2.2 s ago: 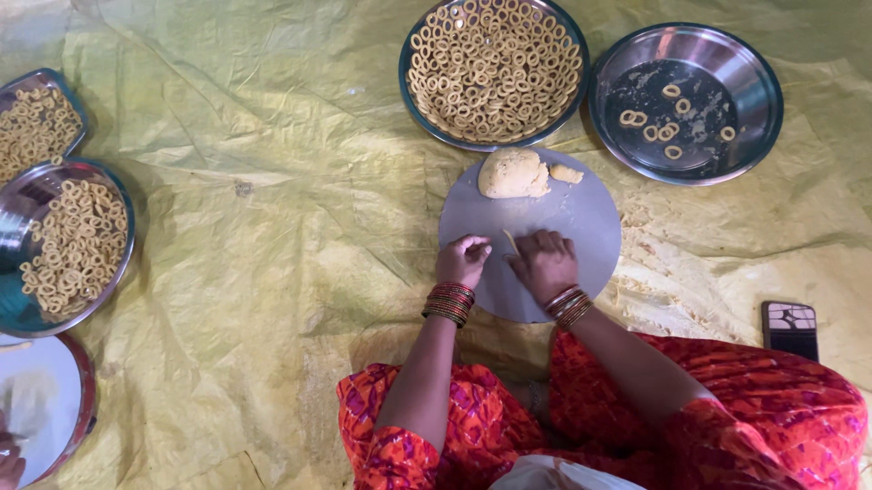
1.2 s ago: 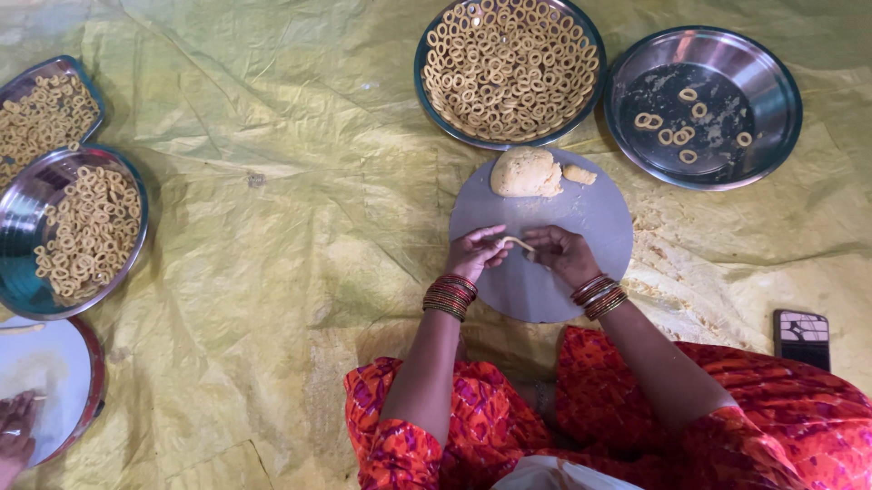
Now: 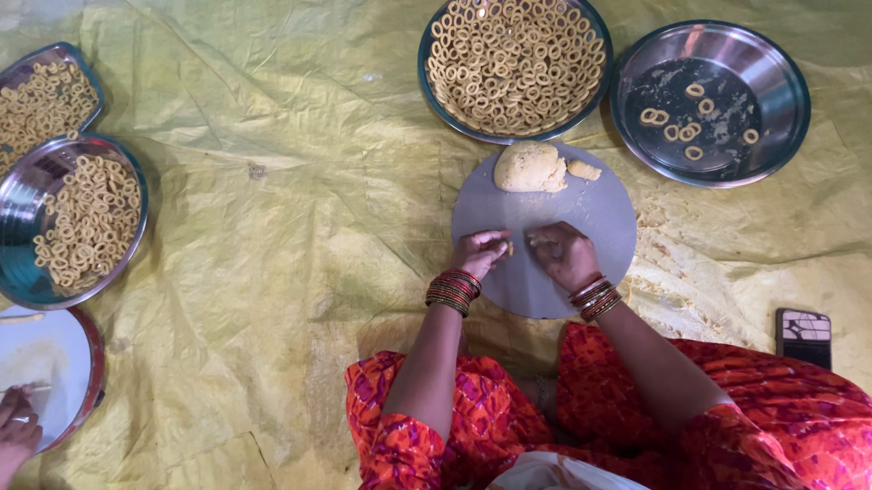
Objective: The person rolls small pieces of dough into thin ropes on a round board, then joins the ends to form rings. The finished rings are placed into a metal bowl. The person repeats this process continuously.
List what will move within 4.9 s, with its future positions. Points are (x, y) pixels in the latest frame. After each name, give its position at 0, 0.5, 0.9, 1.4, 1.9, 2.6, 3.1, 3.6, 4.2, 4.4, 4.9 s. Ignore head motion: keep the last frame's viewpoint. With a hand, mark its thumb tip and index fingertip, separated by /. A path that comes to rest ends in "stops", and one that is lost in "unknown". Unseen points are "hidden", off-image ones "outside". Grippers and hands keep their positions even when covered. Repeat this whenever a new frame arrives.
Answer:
thin dough strip / ring: (508, 248) (518, 248) (518, 254) (661, 140) (745, 86) stops
thin dough strip / ring: (534, 244) (538, 244) (541, 245) (545, 245) (541, 247) (522, 236) (518, 237) (516, 241) (522, 245) stops
left hand: (505, 250)/(507, 237) (512, 242)/(517, 230) (513, 244)/(516, 231) (503, 245)/(504, 239) (502, 252)/(506, 241) (512, 250)/(514, 232) (505, 238)/(509, 227) (506, 237)/(509, 227) (515, 247)/(519, 237) (519, 248)/(521, 240) (510, 234)/(520, 222)
right hand: (540, 240)/(529, 233) (549, 246)/(521, 238) (550, 253)/(525, 245) (677, 185)/(664, 163) (558, 248)/(554, 238) (538, 243)/(536, 230) (527, 255)/(524, 247) (527, 258)/(522, 250) (528, 252)/(532, 237) (528, 251)/(535, 227) (571, 256)/(527, 233)

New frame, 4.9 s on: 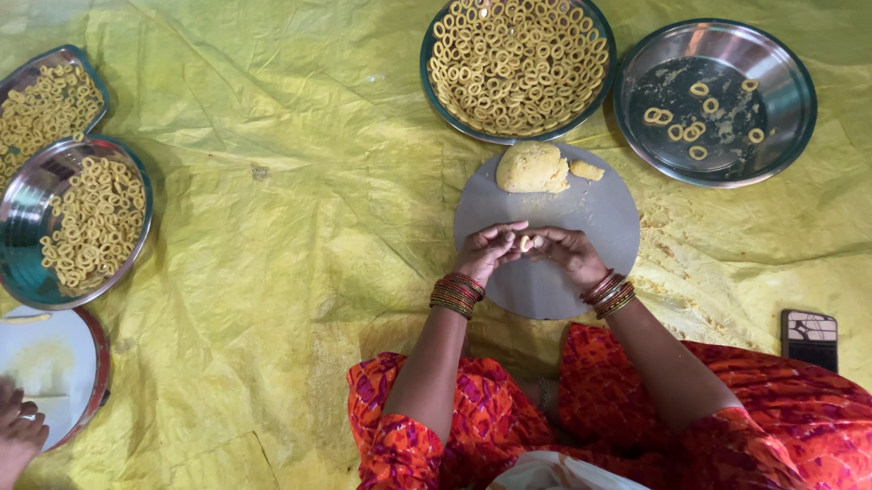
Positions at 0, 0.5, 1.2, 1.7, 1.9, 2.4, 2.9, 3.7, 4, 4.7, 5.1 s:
thin dough strip / ring: (526, 244) (525, 249) (689, 139) stops
small dough piece / rope: (586, 170) (586, 170) (586, 170) (587, 167) (585, 187) (580, 227) (575, 229) (567, 231) (523, 282) (568, 252) (555, 290)
left hand: (512, 235)/(522, 223) (511, 234)/(521, 226) (504, 249)/(499, 234) (497, 267)/(488, 230) (495, 257)/(488, 232) (491, 253)/(489, 231) (489, 250)/(488, 229) (489, 252)/(487, 233) (488, 249)/(488, 230) (490, 251)/(489, 231) (511, 249)/(507, 231)
right hand: (574, 258)/(529, 234) (542, 248)/(532, 242) (680, 176)/(700, 152) (597, 184)/(590, 155) (549, 274)/(560, 240) (593, 182)/(653, 166) (529, 294)/(528, 269) (577, 202)/(633, 180) (520, 298)/(536, 267) (507, 242)/(556, 204) (560, 309)/(550, 283)

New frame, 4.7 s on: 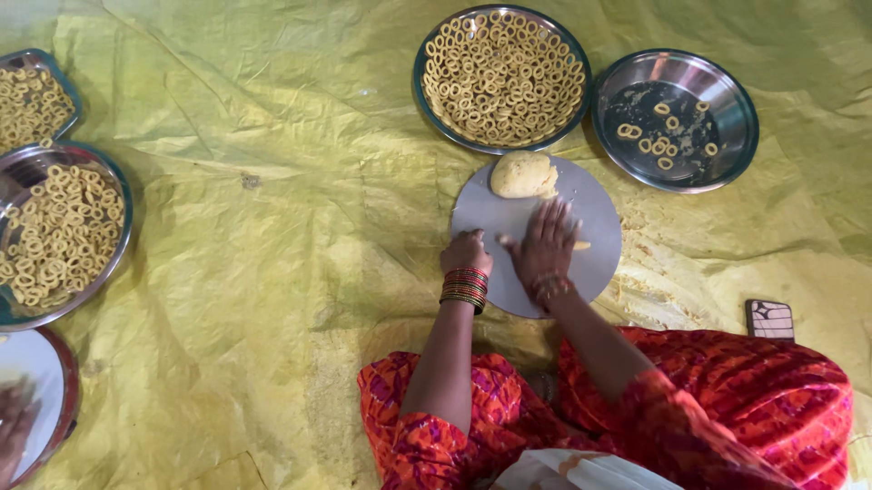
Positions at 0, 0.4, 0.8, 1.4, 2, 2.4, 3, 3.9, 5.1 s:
small dough piece / rope: (563, 245) (551, 281) (540, 271) (534, 263) (555, 261) (555, 261) (555, 261) (555, 261) (548, 249)
left hand: (484, 250)/(481, 232) (505, 247)/(500, 230) (540, 268)/(538, 259) (527, 254)/(505, 215) (511, 222)/(489, 207) (512, 225)/(495, 212) (509, 232)/(498, 226) (508, 233)/(497, 223) (498, 224)/(486, 213)
right hand: (503, 240)/(547, 204) (555, 300)/(545, 276) (546, 280)/(544, 263) (530, 271)/(534, 270) (532, 175)/(543, 148) (502, 149)/(518, 114) (507, 207)/(525, 154) (514, 162)/(527, 110) (518, 241)/(559, 208)

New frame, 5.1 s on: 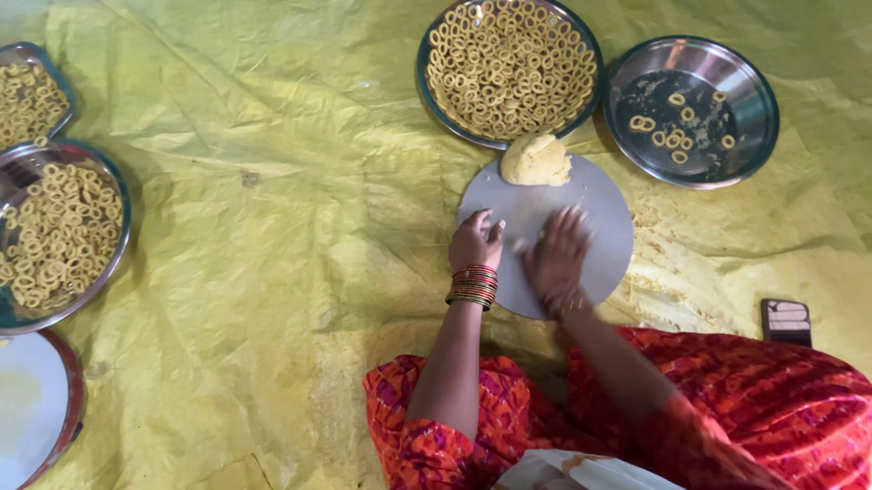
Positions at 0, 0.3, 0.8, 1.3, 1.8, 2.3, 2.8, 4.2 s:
small dough piece / rope: (552, 248) (550, 245) (547, 263) (566, 252) (549, 264) (531, 276) (552, 268) hidden
left hand: (501, 222)/(488, 211) (501, 223)/(488, 211) (501, 220)/(487, 208) (501, 220)/(487, 208) (501, 217)/(489, 209) (497, 215)/(487, 209) (500, 220)/(490, 210) (479, 213)/(497, 199)
right hand: (521, 240)/(564, 206) (515, 264)/(557, 228) (507, 293)/(544, 249) (517, 226)/(562, 198) (521, 228)/(563, 193) (532, 295)/(537, 270) (520, 305)/(539, 257) (502, 225)/(531, 198)

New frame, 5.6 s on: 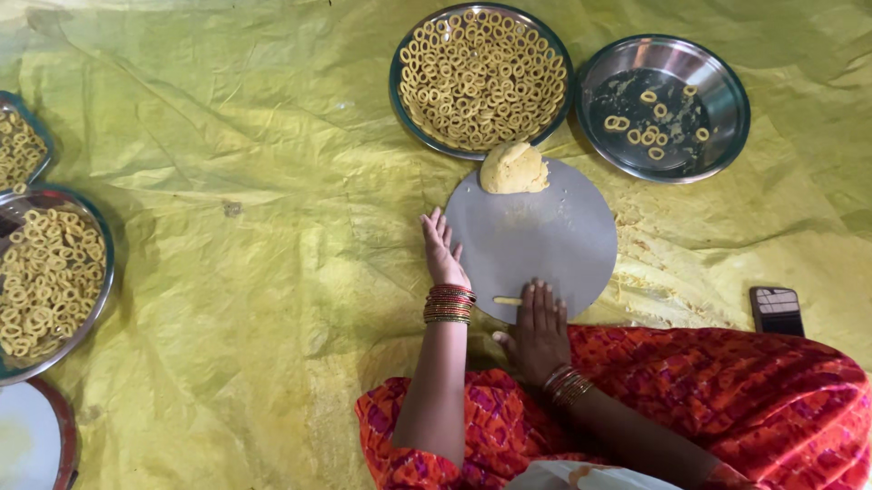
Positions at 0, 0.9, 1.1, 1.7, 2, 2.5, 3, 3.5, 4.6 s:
small dough piece / rope: (523, 302) (522, 282) (537, 241) (530, 286) (541, 257) (530, 276) (526, 301) (530, 251) (540, 232)
left hand: (422, 217)/(436, 205) (434, 214)/(454, 205) stops
right hand: (497, 323)/(532, 277) (504, 291)/(538, 250) (527, 212)/(572, 182) (490, 311)/(510, 256) (484, 239)/(518, 200) (483, 275)/(497, 230) (478, 332)/(486, 286) (509, 247)/(549, 211) (566, 234)/(563, 224)

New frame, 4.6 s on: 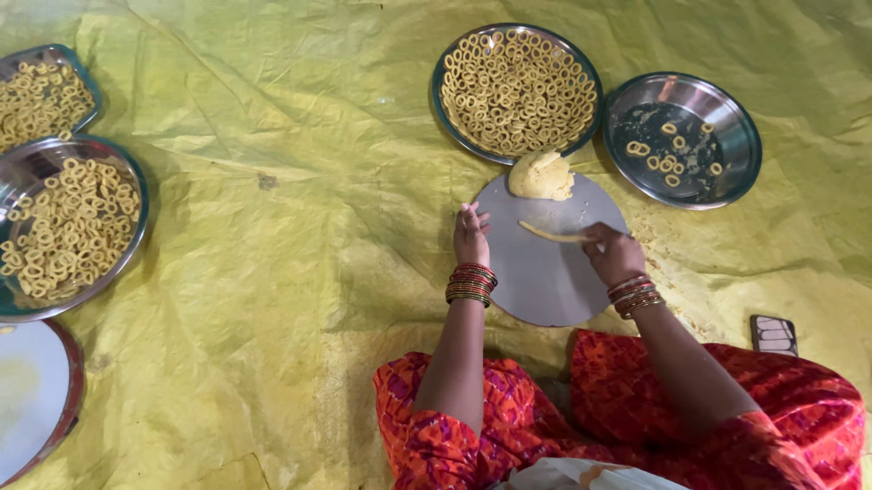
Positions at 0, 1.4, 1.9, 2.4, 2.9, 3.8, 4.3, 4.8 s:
small dough piece / rope: (559, 237) (547, 285) (554, 276) (547, 265) (541, 254) (546, 267) (545, 247) (545, 272)
left hand: (463, 206)/(475, 202) (463, 206)/(470, 206) (463, 206)/(472, 206) (464, 208)/(473, 209) (532, 255)/(534, 233) (529, 263)/(530, 246) (496, 230)/(494, 215) (500, 227)/(494, 210)
right hand: (583, 241)/(581, 232) (489, 308)/(506, 262) (495, 292)/(517, 246) (528, 234)/(566, 205) (559, 263)/(557, 252) (602, 209)/(599, 206) (504, 280)/(519, 229) (519, 318)/(537, 267)

